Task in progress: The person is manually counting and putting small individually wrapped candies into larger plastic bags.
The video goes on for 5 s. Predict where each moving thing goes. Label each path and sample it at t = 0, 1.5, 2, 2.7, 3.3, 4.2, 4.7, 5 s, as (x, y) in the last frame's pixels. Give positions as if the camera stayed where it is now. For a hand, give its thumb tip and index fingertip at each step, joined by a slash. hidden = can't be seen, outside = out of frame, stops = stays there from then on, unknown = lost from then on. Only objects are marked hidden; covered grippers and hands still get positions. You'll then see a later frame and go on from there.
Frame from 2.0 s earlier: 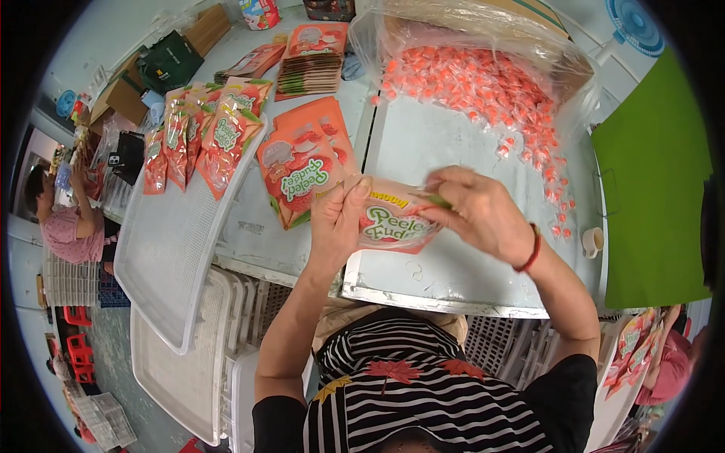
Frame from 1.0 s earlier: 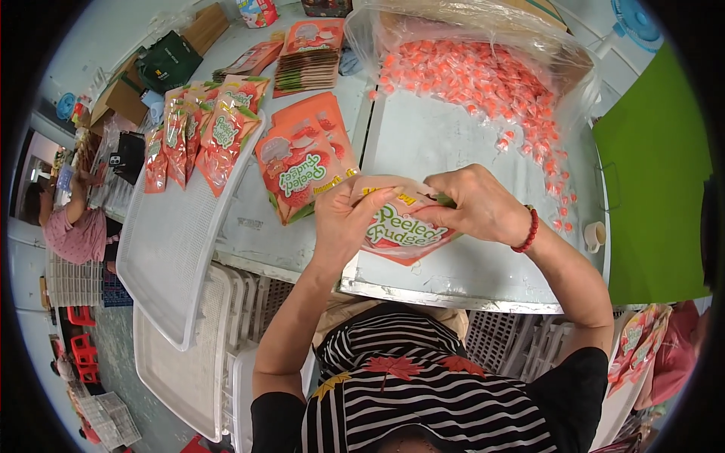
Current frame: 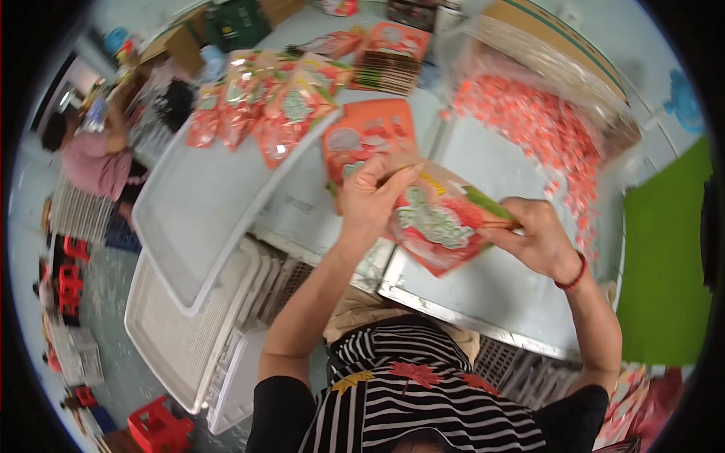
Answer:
orange Peeled Fudge pouch: (436, 221) (280, 109) (284, 109) (269, 118) stops
orange Peeled Fudge pouch: (360, 147) (360, 147) (360, 147) (360, 147) (373, 160) (399, 173) (400, 159) (426, 173)
left hand: (416, 178)/(412, 160) (306, 157)/(254, 130) (315, 153)/(261, 130) (328, 160)/(304, 129) (379, 200)/(383, 188) (410, 205)/(398, 203) (432, 208)/(443, 185) (443, 208)/(454, 189)
right hand: (484, 237)/(493, 225) (334, 97)/(344, 98) (349, 104)/(355, 100) (476, 216)/(477, 208) (469, 213)/(468, 209) (433, 206)/(427, 212) (444, 217)/(453, 203) (447, 221)/(450, 212)

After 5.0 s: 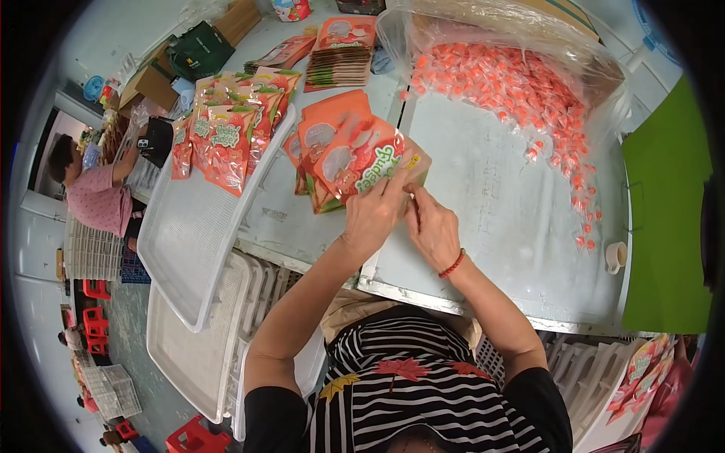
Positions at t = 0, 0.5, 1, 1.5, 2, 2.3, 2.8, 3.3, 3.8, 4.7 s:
orange Peeled Fudge pouch: (368, 162) (395, 166) (417, 222) (374, 227) (367, 222) (369, 219) (359, 236) (361, 236) (364, 236) (352, 232)
handful of wrapped red candies: hidden hidden hidden hidden hidden hidden (489, 168) (483, 178) (475, 184) (465, 216)
left hand: (398, 193)/(404, 171) (437, 216)/(455, 193) (448, 273)/(469, 218) (405, 247)/(409, 198) (394, 249)/(376, 194) (390, 244)/(372, 188) (377, 256)/(356, 204) unknown
right hand: (407, 205)/(409, 195) (442, 188)/(424, 178) (433, 212)/(417, 201) (480, 153)/(479, 151) (455, 132)/(468, 112) (487, 167)/(497, 149) (531, 162)/(517, 155) (522, 161)/(503, 153) (478, 144)/(463, 149) (437, 235)/(440, 198)

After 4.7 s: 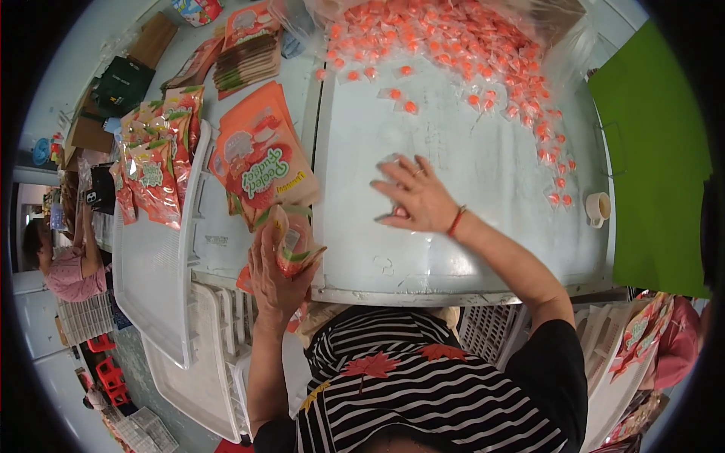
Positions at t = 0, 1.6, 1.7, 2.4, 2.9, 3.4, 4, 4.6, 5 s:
orange Peeled Fudge pouch: (285, 249) (273, 241) (274, 240) (265, 245) stops
handful of wrapped red candies: (406, 202) (369, 223) stops
handful of wrapped red candies: hidden (390, 115) (390, 114) (383, 118) (365, 128) (347, 166) stops
left hand: (312, 262)/(269, 223) (294, 256)/(248, 215) (296, 256)/(250, 214) (286, 259)/(242, 221) (293, 256)/(250, 214) (300, 258)/(253, 218) (292, 257)/(250, 215) (289, 256)/(248, 213) unknown
right hand: (384, 223)/(377, 182) (452, 107)/(438, 103) (448, 107)/(433, 103) (404, 86)/(399, 76) (346, 139)/(344, 118) (368, 63)/(376, 44) (429, 63)/(429, 54) (415, 66)/(408, 51) (406, 63)/(400, 53)

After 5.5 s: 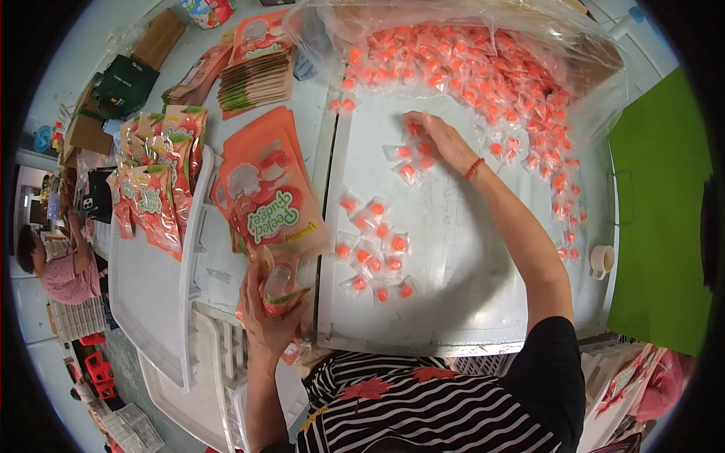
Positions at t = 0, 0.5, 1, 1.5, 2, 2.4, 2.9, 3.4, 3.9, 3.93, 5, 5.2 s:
orange Peeled Fudge pouch: (279, 289) (311, 284) (318, 262) (320, 281) (333, 268) (332, 269) (275, 281) (303, 277) (317, 254) (318, 254) (310, 269) (314, 268)
handful of wrapped red candies: (377, 274) (377, 274) (377, 274) (377, 274) (377, 274) (377, 274) (378, 272) (389, 247) (361, 218) (359, 217) (342, 241) hidden
handful of wrapped red candies: (413, 152) (420, 170) (363, 219) (365, 242) hidden hidden hidden hidden hidden hidden hidden hidden
left hand: (298, 301)/(257, 260) (340, 294)/(288, 255) (357, 270)/(299, 244) (376, 278)/(345, 238) (379, 271)/(300, 207) (387, 268)/(300, 205) (321, 289)/(218, 270) (343, 288)/(269, 266) (356, 258)/(303, 236) (355, 258)/(302, 236) (372, 266)/(318, 233) (372, 267)/(309, 230)
right hand: (418, 124)/(407, 118) (402, 172)/(406, 166) (354, 223)/(357, 223) (356, 256)/(370, 252) (314, 222)/(314, 213) (313, 228)/(308, 212) (362, 292)/(363, 261) (376, 252)/(382, 250) (358, 198)/(361, 201) (352, 204)/(359, 202) (333, 252)/(338, 232) (319, 234)/(323, 219)

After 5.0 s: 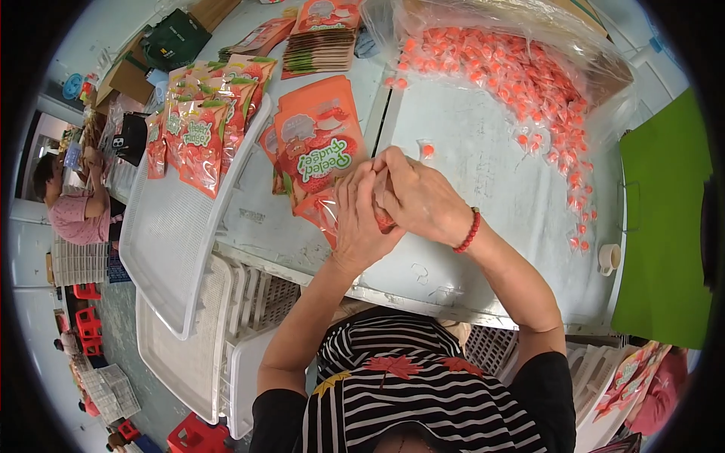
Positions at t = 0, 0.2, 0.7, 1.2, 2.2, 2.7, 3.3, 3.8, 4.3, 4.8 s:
orange Peeled Fudge pouch: (353, 206) (357, 205) (312, 196) (297, 209) (380, 190) (332, 186) (368, 188) (364, 195) (380, 219) (363, 265)
handful of wrapped red candies: (403, 165) (403, 165) (403, 165) (390, 174) (413, 155) hidden hidden hidden hidden hidden
left hand: (408, 216)/(372, 166) (408, 216)/(364, 163) (363, 219)/(255, 185) (340, 224)/(239, 207) (417, 212)/(360, 164) (381, 206)/(292, 172) (412, 211)/(341, 163) (408, 214)/(347, 158) (356, 196)/(365, 198) (348, 216)/(359, 217)
right hand: (382, 187)/(387, 172) (373, 166)/(377, 156) (416, 169)/(434, 132) (373, 195)/(385, 158) (416, 128)/(407, 137) (441, 144)/(441, 128) (438, 164)/(431, 149) (380, 211)/(389, 195) (398, 258)/(407, 238) (392, 261)/(410, 258)

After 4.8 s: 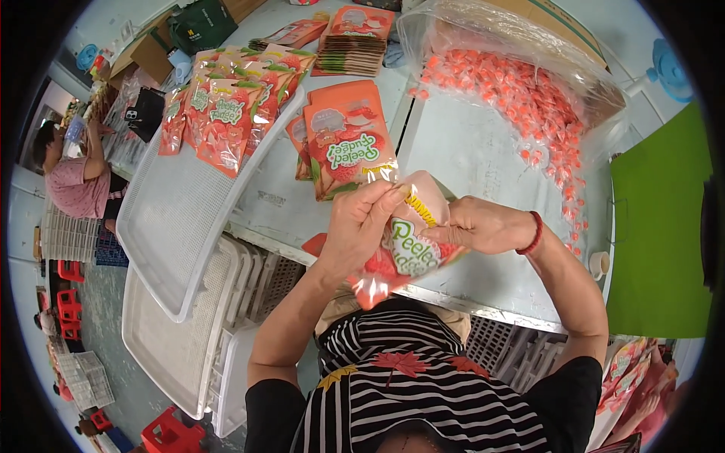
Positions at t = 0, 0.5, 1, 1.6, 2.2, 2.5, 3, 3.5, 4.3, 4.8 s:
orange Peeled Fudge pouch: (399, 240) (385, 214) (367, 230) (379, 240) (369, 224) (368, 201) (395, 188) (374, 218) (321, 226) (368, 193)
left hand: (395, 191)/(400, 196) (358, 196)/(360, 196) (353, 196)/(362, 181) (365, 201)/(374, 196) (357, 185)/(361, 183) (353, 171)/(362, 167) (396, 172)/(398, 168) (374, 194)/(378, 181) (357, 274)/(266, 238) (396, 236)/(342, 194)
right hand: (426, 238)/(437, 240) (418, 219)/(431, 205) (395, 216)/(397, 200) (388, 223)/(401, 214) (421, 221)/(425, 213) (420, 209)/(424, 202) (420, 191)/(424, 184) (423, 217)/(431, 203) (370, 232)/(380, 232) (376, 202)/(363, 187)

